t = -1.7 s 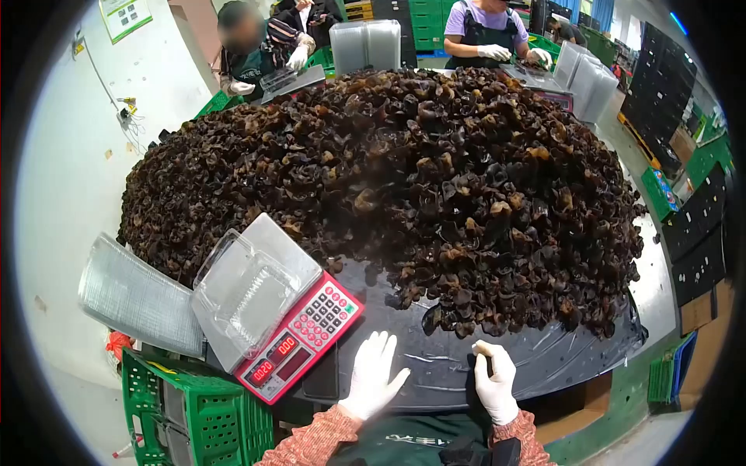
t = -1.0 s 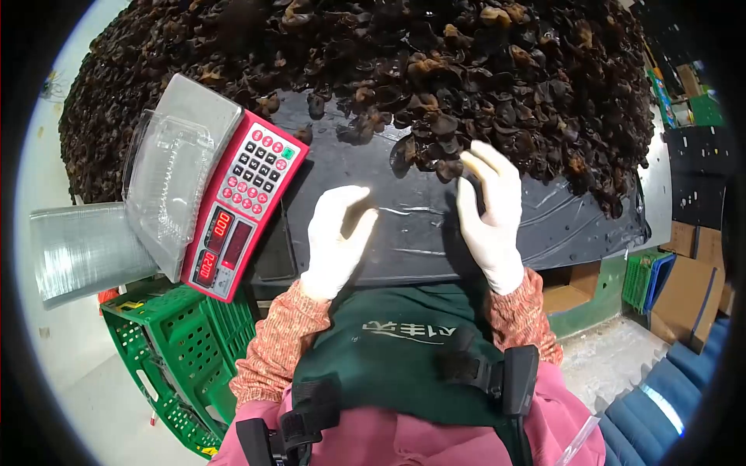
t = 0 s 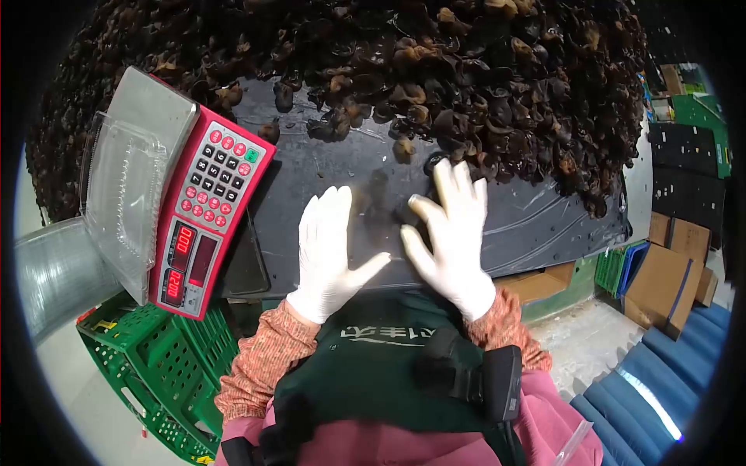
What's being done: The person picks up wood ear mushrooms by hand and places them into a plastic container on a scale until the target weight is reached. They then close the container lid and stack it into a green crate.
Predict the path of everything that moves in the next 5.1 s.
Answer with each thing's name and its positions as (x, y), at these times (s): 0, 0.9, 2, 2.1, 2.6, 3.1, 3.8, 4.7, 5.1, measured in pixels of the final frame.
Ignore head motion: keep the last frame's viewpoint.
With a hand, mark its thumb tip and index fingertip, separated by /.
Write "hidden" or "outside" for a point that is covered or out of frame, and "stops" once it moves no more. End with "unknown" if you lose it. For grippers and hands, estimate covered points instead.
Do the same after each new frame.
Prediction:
right hand: (408, 230)/(416, 198) (393, 165)/(401, 157) (364, 159)/(364, 153) (363, 187)/(362, 173) (371, 157)/(375, 113) (349, 128)/(351, 118) (450, 290)/(459, 277) (439, 224)/(442, 185) (394, 206)/(399, 186)

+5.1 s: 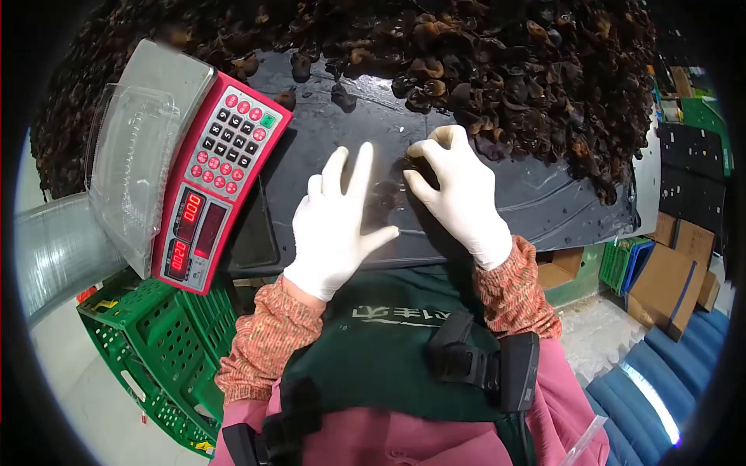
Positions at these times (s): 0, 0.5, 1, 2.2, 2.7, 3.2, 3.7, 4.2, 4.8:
handful of wood ear mushrooms: (375, 200) (380, 190) (377, 207) (398, 171) (348, 188) (101, 189) (142, 179) stops
single wood ear mushroom: hidden hidden hidden hidden hidden (97, 135) (96, 156) stops
left hand: (386, 233)/(365, 149) (389, 224)/(387, 162) (370, 215)/(381, 183) (363, 154)/(386, 157) (329, 149)/(361, 142) (72, 169)/(76, 147) (92, 205)/(71, 164) (398, 209)/(356, 139) (391, 217)/(338, 140)
right hand: (410, 176)/(416, 156) (534, 268)/(545, 240) (389, 210)/(389, 189) (345, 200)/(338, 181) (382, 194)/(363, 166) (475, 166)/(488, 135) (530, 90)/(558, 63) (403, 167)/(404, 129) (505, 150)/(522, 117)

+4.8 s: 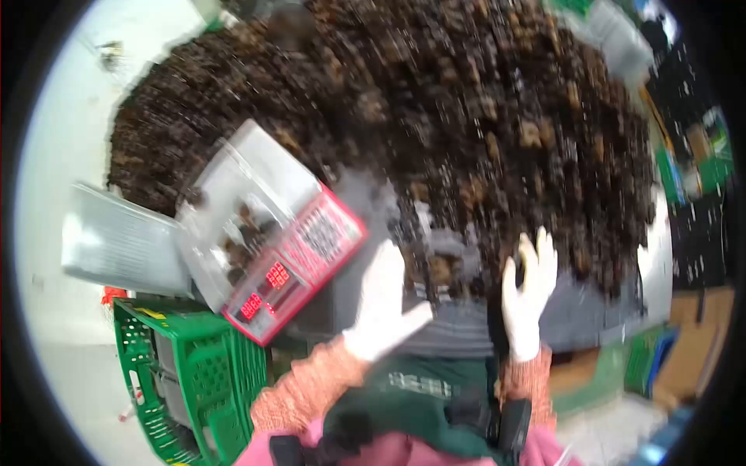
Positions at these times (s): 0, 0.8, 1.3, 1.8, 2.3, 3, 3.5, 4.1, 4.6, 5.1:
left hand: (427, 310)/(398, 250) (442, 292)/(439, 239) (407, 318)/(412, 292) (403, 268)/(396, 250) (374, 277)/(376, 256) (364, 275)/(362, 248) stops
right hand: (513, 263)/(525, 238) (511, 285)/(516, 267) (449, 322)/(444, 303) (479, 299)/(479, 277) (424, 313)/(416, 296) (436, 284)/(436, 278) (533, 349)/(537, 339) (436, 292)/(435, 288) (449, 308)/(447, 295) (485, 330)/(479, 303)

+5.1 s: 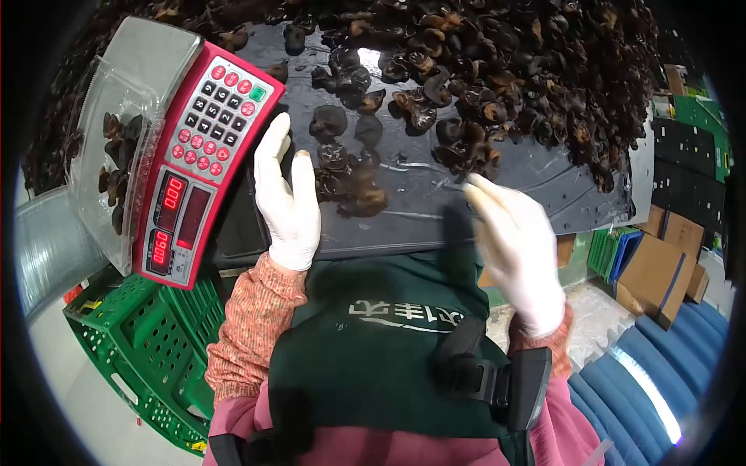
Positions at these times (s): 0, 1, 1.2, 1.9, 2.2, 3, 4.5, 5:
left hand: (293, 156)/(283, 118) (296, 155)/(280, 120) (299, 155)/(283, 120) (308, 128)/(309, 116) (378, 223)/(380, 190) (390, 204)/(349, 125) (401, 203)/(351, 122) (397, 198)/(366, 132)
right hand: (482, 226)/(474, 187) (409, 207)/(409, 193) (397, 200)/(401, 182) (419, 194)/(424, 163) (413, 231)/(399, 180) (411, 201)/(415, 159) (398, 199)/(410, 153) (383, 195)/(388, 160)

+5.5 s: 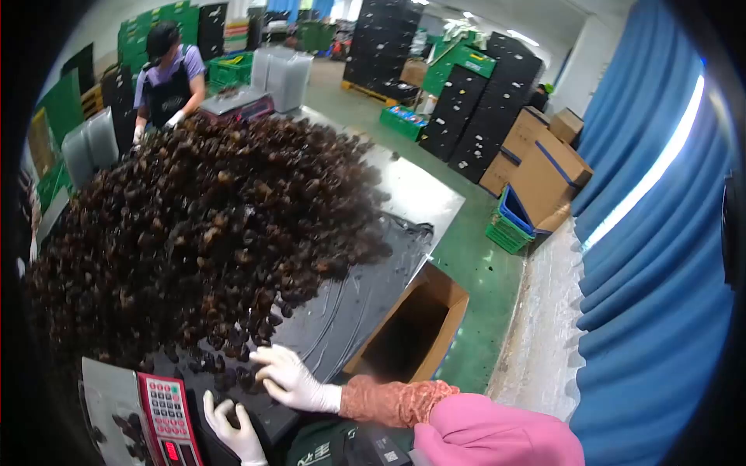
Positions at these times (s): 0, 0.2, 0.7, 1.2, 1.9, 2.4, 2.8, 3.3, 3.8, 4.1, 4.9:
handful of wood ear mushrooms: (237, 414) (237, 414) (237, 414) (237, 414) (237, 414) (237, 414) (235, 419) (196, 419) (128, 449) stops
small bunch of dark mushrooms: hidden hidden hidden hidden hidden hidden hidden hidden (225, 421) (225, 421) (226, 403)
small bunch of brown mushrooms: hidden hidden hidden hidden hidden hidden (281, 335) (301, 340) (308, 367) (307, 375) (286, 378)
left hand: (244, 410)/(221, 400) (255, 410)/(204, 389) (263, 414)/(204, 396) (261, 413)/(206, 396) (266, 417)/(204, 396) (258, 415)/(210, 394) (235, 418)/(219, 407) (194, 417)/(187, 408) (131, 442)/(103, 436) (212, 430)/(182, 407) (228, 410)/(216, 398)
right hand: (266, 381)/(262, 377) (266, 363)/(259, 356) (238, 362)/(225, 344) (225, 368)/(210, 363) (329, 356)/(305, 336) (244, 390)/(226, 375) (265, 352)/(264, 347) (284, 353)/(281, 347) (296, 371)/(283, 368) (292, 375)/(282, 370) (265, 384)/(261, 377)

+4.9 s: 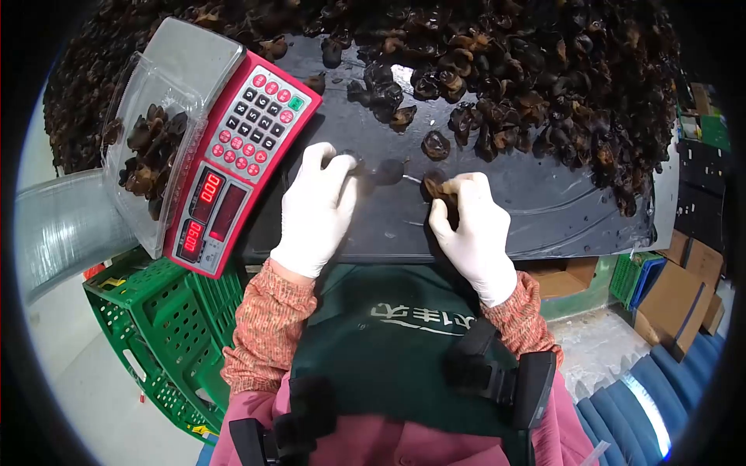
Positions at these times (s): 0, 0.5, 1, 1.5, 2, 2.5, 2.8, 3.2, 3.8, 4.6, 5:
small bunch of dark mushrooms: (356, 172) (372, 170) (363, 173) (346, 175) (140, 188) (162, 203) (162, 203) (162, 203) (162, 203) hidden hidden
small bunch of brown mushrooms: (441, 191) (436, 189) (431, 186) (425, 183) (414, 185) (229, 92) (167, 115) (180, 126) stops
single wood ear mushroom: (113, 132) (113, 132) (113, 132) (113, 132) (113, 132) (113, 132) (113, 132) (117, 127) (100, 173) hidden hidden
left hand: (350, 184)/(351, 159) (367, 174)/(359, 163) (363, 184)/(360, 169) (347, 184)/(346, 170) (130, 188)/(112, 168) (111, 232)/(94, 211) (99, 234)/(80, 217) (117, 135)/(114, 123) (113, 177)/(103, 155) (484, 268)/(514, 242) (470, 259)/(485, 233)
right hand: (439, 200)/(447, 191) (442, 172)/(444, 127) (433, 168)/(438, 147) (428, 188)/(435, 172) (418, 184)/(422, 168) (128, 145)/(110, 135) (107, 157)/(99, 138) (339, 108)/(322, 82) (443, 164)/(429, 135) (533, 248)/(514, 223) (563, 293)/(568, 291)

